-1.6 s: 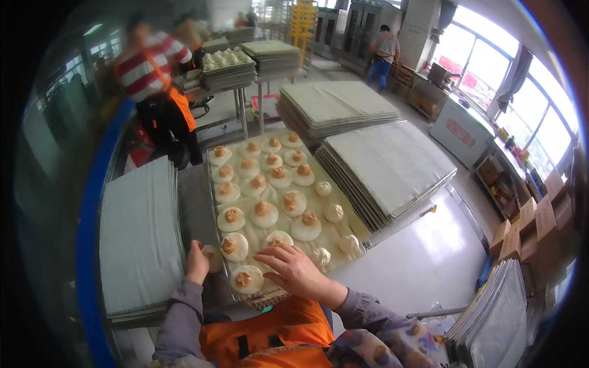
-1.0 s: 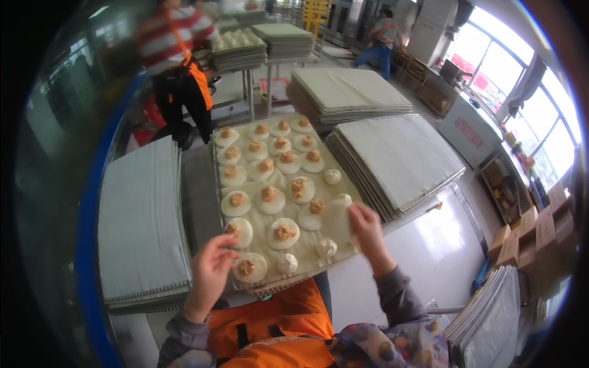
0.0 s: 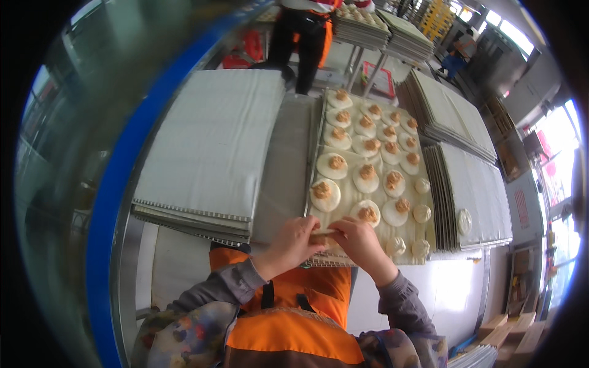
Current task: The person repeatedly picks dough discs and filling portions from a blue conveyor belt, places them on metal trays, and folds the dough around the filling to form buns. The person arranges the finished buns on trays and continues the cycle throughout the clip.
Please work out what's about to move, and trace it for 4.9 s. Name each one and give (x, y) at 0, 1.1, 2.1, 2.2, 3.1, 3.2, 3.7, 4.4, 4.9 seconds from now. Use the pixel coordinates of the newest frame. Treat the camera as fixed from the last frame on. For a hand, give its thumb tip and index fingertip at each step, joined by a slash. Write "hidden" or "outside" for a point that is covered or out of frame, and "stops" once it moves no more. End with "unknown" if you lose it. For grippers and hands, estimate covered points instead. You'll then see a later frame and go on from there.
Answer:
dough disc with filling: (322, 235) (314, 280) (304, 276) (303, 276) (297, 265) (303, 267) (296, 267) (290, 268) (285, 269)
left hand: (322, 248)/(320, 224) (315, 283)/(320, 271) (306, 275)/(316, 263) (307, 274)/(314, 267) (296, 265)/(305, 251) (298, 267)/(307, 253) (289, 251)/(304, 258) (275, 250)/(295, 251) (272, 242)/(294, 266)
right hand: (333, 234)/(333, 228) (321, 280)/(322, 271) (313, 276)/(310, 266) (310, 279)/(305, 271) (304, 270)/(303, 260) (306, 273)/(303, 258) (303, 271)/(296, 259) (297, 267)/(293, 259) (289, 278)/(282, 267)

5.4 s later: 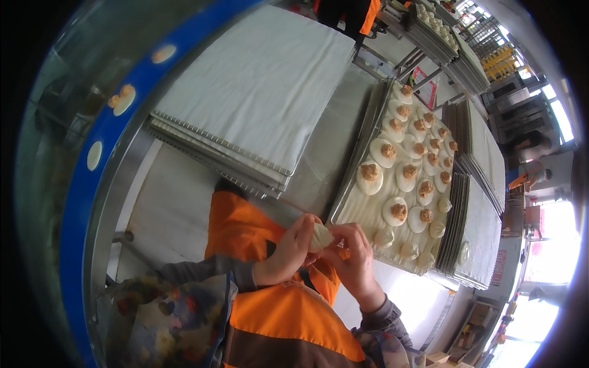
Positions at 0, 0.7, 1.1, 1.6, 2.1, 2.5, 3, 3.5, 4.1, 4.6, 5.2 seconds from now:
dough disc with filling: (319, 237) (370, 229) hidden hidden hidden hidden hidden hidden hidden hidden hidden
dough disc with filling: (164, 53) (164, 53) (164, 53) (78, 163) (60, 189) (91, 158) (140, 123) (191, 98) stops
dough disc with filling: hidden (230, 12) (230, 12) (230, 12) (230, 12) (230, 12) (135, 148) (234, 106) (214, 116) stops
dough disc with filling: hidden hidden outside outside outside outside outside outside (169, 105) (124, 167) (83, 218)
dough disc with filling: hidden hidden hidden hidden outside outside outside outside outside (141, 104) (88, 168)
meat filling portion: hidden (242, 3) (242, 3) (242, 3) (242, 3) (204, 73) (145, 149) (295, 114) hidden hidden hidden
left hand: (306, 215)/(322, 231) (307, 213)/(320, 197) (89, 151)/(86, 150) (93, 167)/(94, 171) (89, 214)/(78, 198) (231, 114)/(227, 101) (112, 160)/(104, 151) (111, 125)/(105, 117) (143, 104)/(138, 91) (119, 142)/(116, 133) (92, 221)/(88, 218)
right hand: (325, 249)/(331, 236) (367, 231)/(372, 213) (341, 141)/(336, 105) (229, 82)/(218, 73) (211, 59)/(208, 51) (170, 73)/(164, 67) (117, 145)/(122, 135) (190, 90)/(202, 85) (181, 55)/(170, 48) (138, 106)/(135, 100) (101, 179)/(98, 166)

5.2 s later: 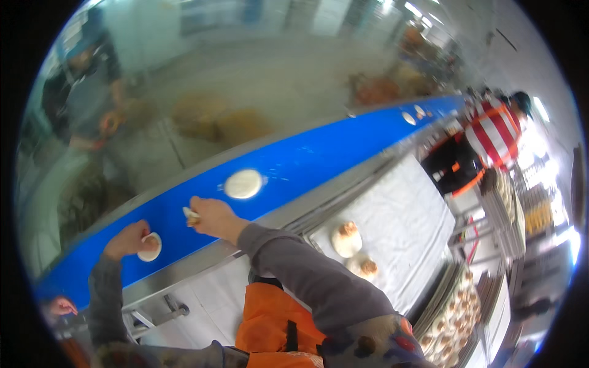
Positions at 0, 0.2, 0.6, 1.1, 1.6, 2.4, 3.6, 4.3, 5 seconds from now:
dough disc with filling: (149, 247) (133, 258) (303, 313) (345, 301) (373, 290) stops
dough disc with filling: (191, 216) (217, 250) (385, 300) (392, 312) stops
dough disc with filling: hidden hidden (438, 142) (438, 142) (438, 142) (438, 142) (245, 162) (359, 175) (407, 283)
left hand: (151, 247)/(145, 237) (129, 263)/(129, 249) (285, 314)/(292, 291) (375, 293)/(379, 283) (368, 175)/(364, 166) (345, 160)/(345, 158) (201, 224)/(195, 205) (222, 242)/(221, 227) (359, 328)/(372, 319)
right hand: (194, 228)/(196, 212) (215, 260)/(218, 229) (384, 302)/(384, 287) (389, 314)/(396, 301) (422, 308)/(424, 297) (397, 155)/(394, 147) (244, 178)/(249, 159) (349, 195)/(337, 177) (402, 282)/(414, 272)

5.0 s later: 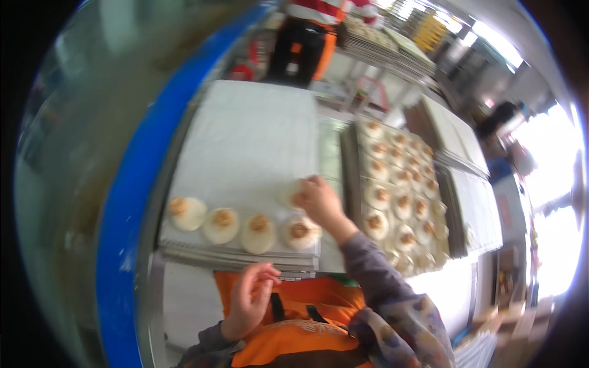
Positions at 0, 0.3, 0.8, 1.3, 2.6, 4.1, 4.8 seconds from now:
dough disc with filling: (375, 224) (375, 224) (373, 223) (377, 232) (343, 283) (339, 286) (339, 286)
left hand: (268, 282)/(269, 266) (335, 282)/(341, 271) (367, 223)/(360, 210) (371, 240)/(367, 219) (347, 285)/(346, 272) (337, 284)/(340, 270) (326, 270)/(341, 268)
right hand: (295, 195)/(301, 175) (390, 230)/(392, 215) (385, 225)/(384, 216) (384, 226)/(386, 217) (349, 284)/(345, 273) (345, 285)/(343, 275) (347, 290)/(346, 280)

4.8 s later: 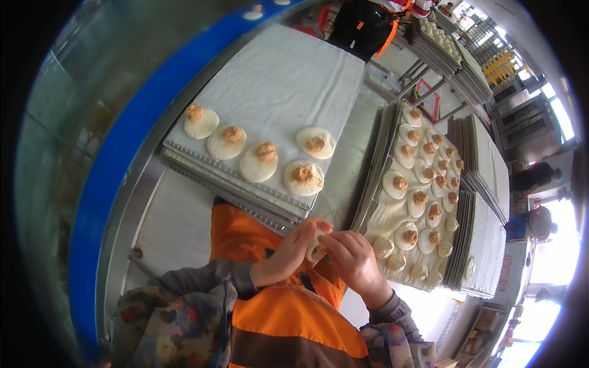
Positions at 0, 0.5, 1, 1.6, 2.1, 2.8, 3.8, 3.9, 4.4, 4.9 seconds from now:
dough disc with filling: (318, 246) (320, 247) (326, 253) (313, 251) (323, 246) (406, 226) hidden hidden hidden hidden
dough disc with filling: hidden hidden hidden (247, 19) (247, 19) (247, 19) (127, 152) (127, 159) (98, 188) (223, 97)
dough disc with filling: hidden hidden hidden hidden (253, 18) (253, 18) (158, 108) (152, 115) (122, 154) (249, 66)
left hand: (312, 224)/(328, 232) (321, 229)/(332, 237) (327, 237)/(339, 244) (312, 224)/(323, 252) (315, 227)/(326, 237) (337, 253)/(348, 218) (123, 156)/(119, 151) (126, 160)/(125, 155) (106, 197)/(103, 189) (237, 87)/(239, 90)
right hand: (325, 257)/(327, 244) (326, 255)/(330, 247) (334, 259)/(340, 252) (327, 259)/(327, 251) (328, 256)/(334, 246) (400, 236)/(408, 212) (172, 98)/(170, 94) (165, 112)/(163, 106) (131, 159)/(125, 151) (255, 61)/(254, 63)

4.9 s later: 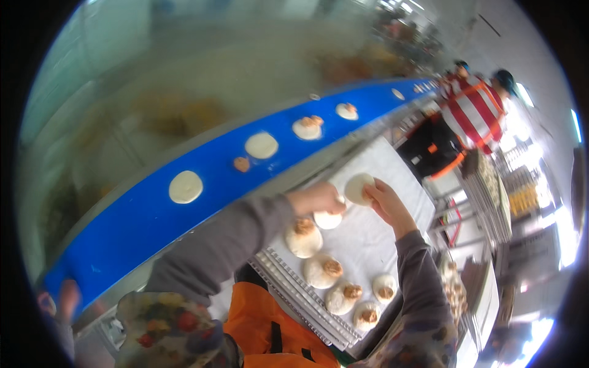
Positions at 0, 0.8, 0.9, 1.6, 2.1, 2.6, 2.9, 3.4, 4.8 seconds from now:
dough disc with filling: (360, 189) hidden hidden (346, 202) stops
dough disc with filling: (261, 145) (261, 145) (261, 145) (96, 248) (92, 278) (362, 219) (352, 158) (388, 146) (386, 164)
dough disc with filling: (307, 128) (218, 166) (205, 175) (141, 233) (139, 243) (374, 174) (367, 176) (372, 183) hidden
dough disc with filling: hidden hidden hidden hidden (393, 100) (393, 100) (393, 100) (393, 100) (267, 121)
meat filling portion: (242, 164) (133, 220) (125, 212) (101, 253) (97, 285) hidden hidden hidden hidden
meat filling portion: hidden hidden hidden hidden (378, 107) (378, 107) (378, 107) (378, 107) (263, 130)
meat filling portion: hidden hidden hidden hidden hidden (395, 96) (395, 96) (395, 96) (315, 129)
left hand: (346, 212)/(341, 210) (178, 227)/(170, 215) (173, 220)/(163, 208) (125, 254)/(116, 241) (99, 269)/(104, 254) (369, 228)/(367, 212) (358, 158)/(354, 157) (389, 152)/(382, 136) (267, 152)/(268, 141)
right hand: (366, 184)/(359, 181) (250, 163)/(242, 151) (239, 171)/(232, 161) (148, 230)/(157, 217) (131, 242)/(135, 224) (375, 162)/(370, 166) (359, 182)/(363, 165) (388, 152)/(383, 144) (314, 127)/(314, 128)

